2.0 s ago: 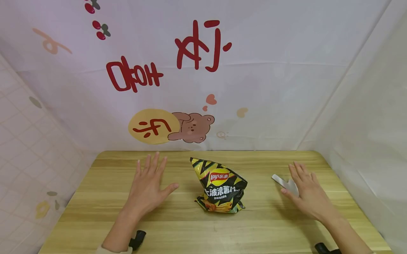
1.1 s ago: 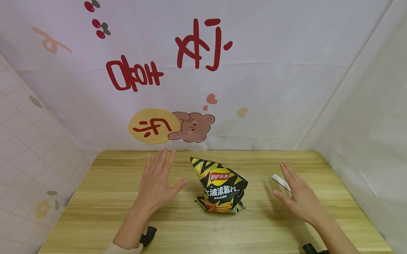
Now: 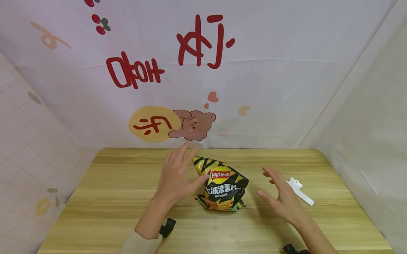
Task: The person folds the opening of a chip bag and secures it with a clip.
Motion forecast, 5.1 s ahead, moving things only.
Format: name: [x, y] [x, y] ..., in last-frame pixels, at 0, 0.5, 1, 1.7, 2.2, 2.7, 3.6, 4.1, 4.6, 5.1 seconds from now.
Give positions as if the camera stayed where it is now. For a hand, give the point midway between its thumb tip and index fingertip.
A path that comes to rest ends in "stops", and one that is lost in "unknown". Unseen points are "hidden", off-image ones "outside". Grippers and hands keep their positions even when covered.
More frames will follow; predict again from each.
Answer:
left hand: [203, 163] [212, 163] [223, 166] [226, 165] [224, 164] [223, 165] [219, 168] [220, 171] [221, 170] [224, 169]
right hand: [261, 180] [253, 182] [245, 181] [241, 180] [241, 181] stops

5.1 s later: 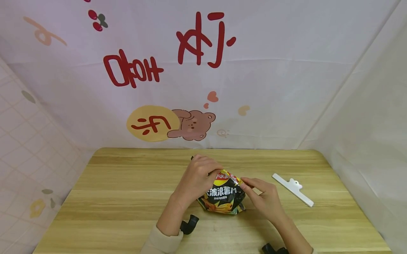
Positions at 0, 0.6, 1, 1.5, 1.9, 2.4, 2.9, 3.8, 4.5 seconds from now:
white bag clip: [293, 188] [293, 188] [293, 188] [293, 188] [293, 188] [293, 188] [292, 186] [290, 187] [284, 186]
right hand: [242, 184] [242, 186] [242, 187] [253, 184] [274, 182] [285, 182] [291, 183] [294, 188] [288, 187]

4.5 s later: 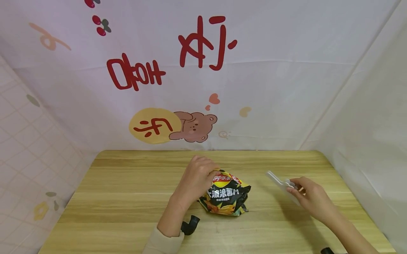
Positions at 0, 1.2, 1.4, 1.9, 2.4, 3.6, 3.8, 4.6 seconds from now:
white bag clip: [286, 187] [267, 195] [265, 194] [257, 192] [250, 189] [238, 186] [237, 186] [235, 179]
right hand: [290, 188] [274, 197] [271, 196] [264, 194] [257, 191] [248, 187] [246, 187] [243, 183]

